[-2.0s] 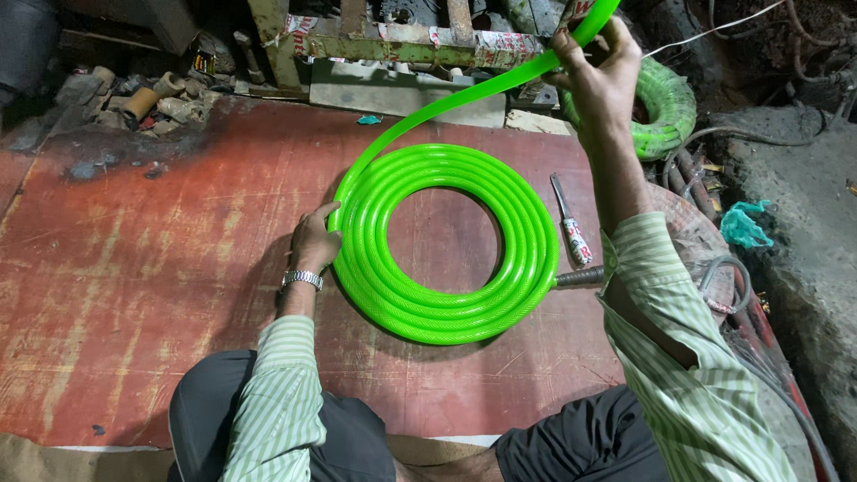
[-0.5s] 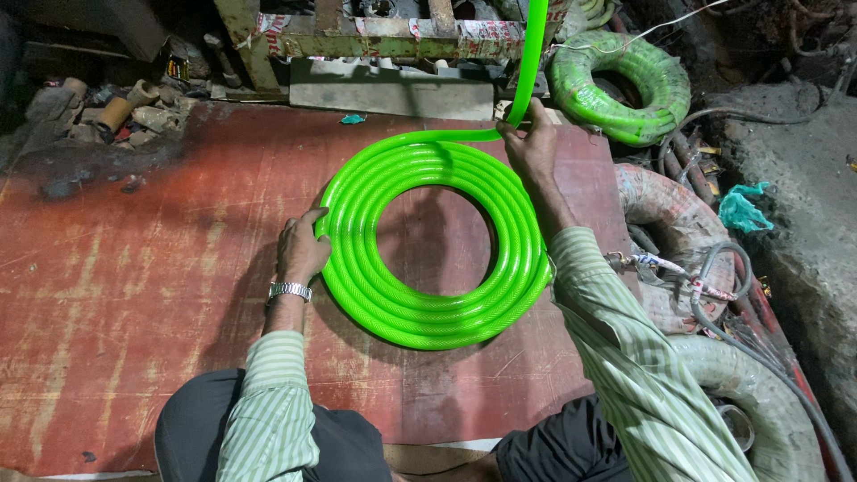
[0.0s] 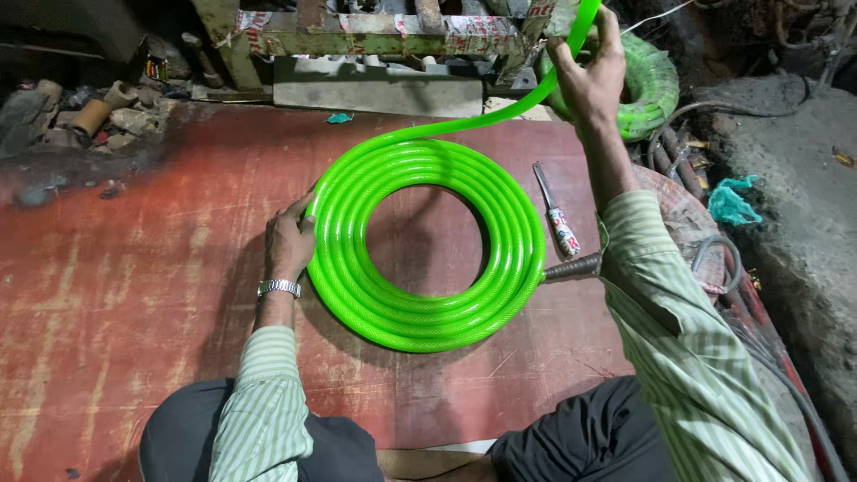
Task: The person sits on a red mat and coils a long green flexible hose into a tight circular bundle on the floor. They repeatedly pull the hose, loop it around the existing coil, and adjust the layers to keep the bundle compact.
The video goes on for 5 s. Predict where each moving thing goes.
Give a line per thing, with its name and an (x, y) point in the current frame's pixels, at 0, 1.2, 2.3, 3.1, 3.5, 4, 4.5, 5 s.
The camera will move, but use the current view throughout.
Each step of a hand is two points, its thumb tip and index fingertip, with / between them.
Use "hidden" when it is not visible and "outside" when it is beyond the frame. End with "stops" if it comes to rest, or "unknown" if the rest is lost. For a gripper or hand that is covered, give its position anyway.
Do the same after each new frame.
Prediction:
long bright green hose: (426, 163) (429, 163) (431, 162) (440, 163) (482, 174) (427, 139) (435, 157) (436, 153)
left hand: (310, 219)/(313, 193) (313, 222)/(317, 198) (304, 224)/(308, 203) (370, 174)/(370, 164) outside (324, 193)/(320, 167) (331, 234)/(319, 221) (335, 228)/(317, 221)
right hand: (557, 37)/(580, 7) (551, 142)/(562, 116) (540, 192)/(555, 178) (531, 242)/(535, 238) (579, 198)/(579, 195) (585, 23)/outside outside (564, 91)/(585, 64)

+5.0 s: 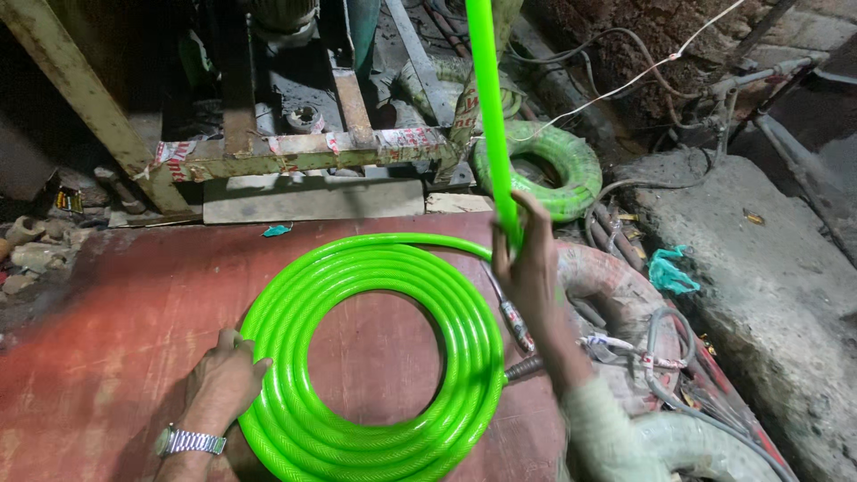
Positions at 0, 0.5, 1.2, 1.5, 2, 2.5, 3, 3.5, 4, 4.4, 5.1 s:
long bright green hose: (378, 268) (374, 269) (359, 274) (354, 283) (358, 293) (366, 286) (368, 277) (368, 275) (369, 279) (371, 274) (372, 272)
left hand: (270, 363)/(249, 355) (273, 365)/(253, 355) (436, 360)/(426, 370) (427, 433)/(433, 403) (254, 414)/(280, 396) (277, 383)/(277, 360) (262, 356)/(269, 352) (257, 353)/(257, 345) (257, 356)/(258, 353) (261, 358)/(254, 346) (260, 359)/(249, 343)
right hand: (492, 221)/(507, 201) (481, 366)/(472, 336) (486, 320)/(505, 307) (486, 317)/(509, 298) (473, 327)/(497, 285) (471, 349)/(494, 311) (478, 348)/(496, 317) (477, 354)/(494, 324) (483, 352)/(493, 313) (481, 351)/(491, 320) (475, 363)/(488, 328)

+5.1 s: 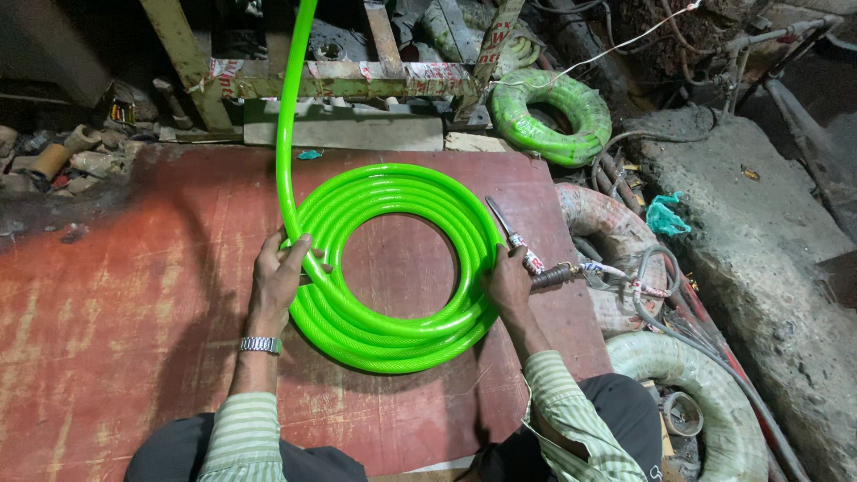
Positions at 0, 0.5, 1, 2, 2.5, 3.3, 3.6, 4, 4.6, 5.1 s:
left hand: (313, 236)/(299, 230) (305, 237)/(287, 227) (302, 251)/(286, 225) (316, 261)/(311, 226) (335, 267)/(353, 240) (305, 268)/(305, 256) (308, 261)/(323, 249) (306, 260)/(308, 253) stops
right hand: (485, 275)/(498, 247) (421, 358)/(414, 334) (426, 353)/(427, 342) (430, 356)/(424, 347) (494, 172)/(487, 183) (515, 102)/(522, 112) (507, 114)/(517, 107) (515, 119)/(533, 111) (485, 158)/(496, 148) (493, 177)/(500, 170)

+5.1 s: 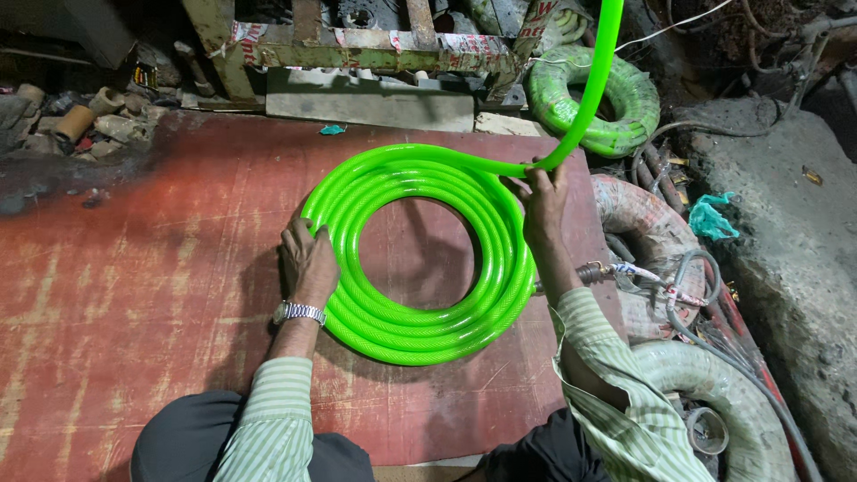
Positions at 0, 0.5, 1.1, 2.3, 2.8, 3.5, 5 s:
left hand: (320, 249)/(324, 233) (320, 250)/(325, 234) (321, 252)/(327, 234) (323, 254)/(328, 232) (321, 257)/(325, 232) (299, 237)/(305, 209) (379, 277)/(381, 273)
right hand: (528, 167)/(536, 160) (518, 180)/(528, 172) (500, 183)/(524, 166) (501, 236)/(513, 213) (487, 239)/(496, 223) (506, 262)/(509, 238) (503, 274)/(493, 253)

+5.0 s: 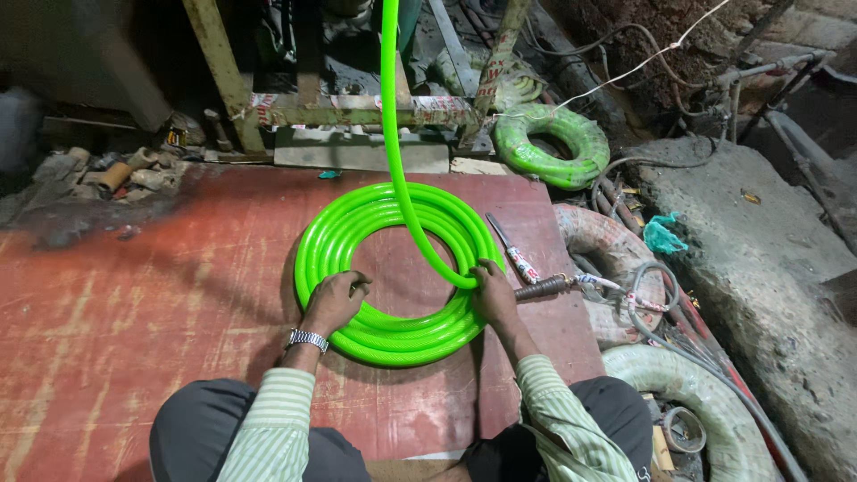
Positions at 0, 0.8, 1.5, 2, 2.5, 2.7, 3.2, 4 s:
long bright green hose: (399, 206) (396, 214) (389, 220) (394, 223) (408, 209) (411, 203) stops
left hand: (367, 286)/(369, 284) (399, 295)/(381, 280) (396, 294)/(387, 275) (357, 277)/(340, 235) (315, 239)/(299, 224) (326, 239)/(310, 223) (325, 243)/(311, 238) (327, 257)/(311, 244)
right hand: (479, 287)/(470, 270) (431, 313)/(441, 301) (437, 326)/(436, 311) (438, 338)/(436, 322) (449, 314)/(429, 306) (454, 317)/(428, 311) (452, 322)/(444, 314) (434, 336)/(431, 329)

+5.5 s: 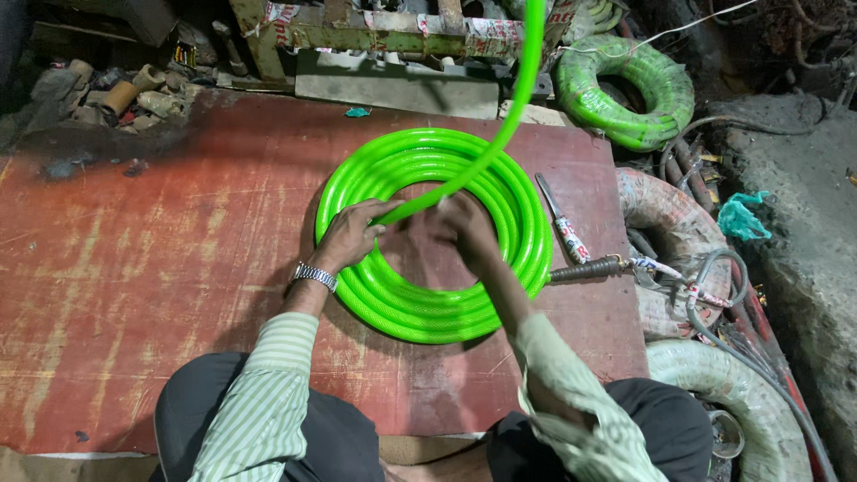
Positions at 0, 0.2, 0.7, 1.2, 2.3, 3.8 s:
left hand: (386, 226)/(401, 198) (376, 226)/(386, 195) (353, 227)/(355, 193) (350, 227)/(364, 208) (355, 228)/(361, 206) (359, 245)/(361, 206)
right hand: (437, 209)/(448, 191) (523, 101)/(509, 102) outside (564, 52)/(577, 36) (535, 132)/(545, 114) (508, 186)/(518, 169)

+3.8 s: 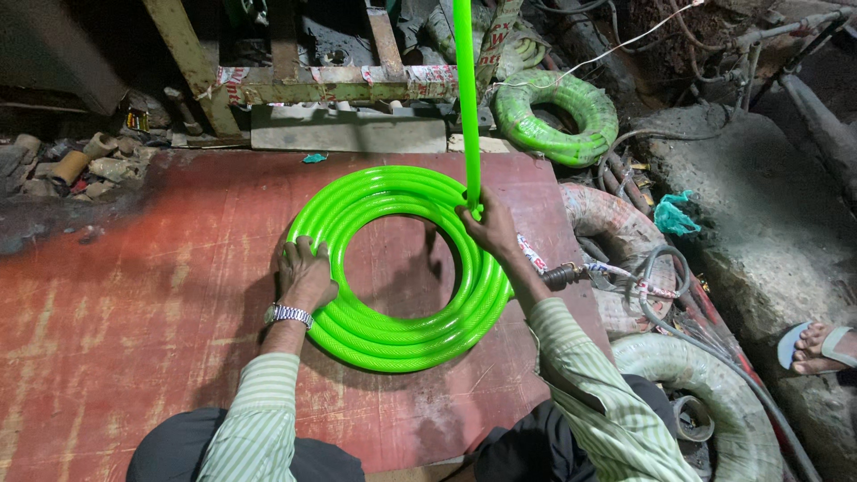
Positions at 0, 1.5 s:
left hand: (325, 283)/(323, 245) (416, 119)/(398, 119)
right hand: (459, 211)/(467, 195) (420, 233)/(433, 207)

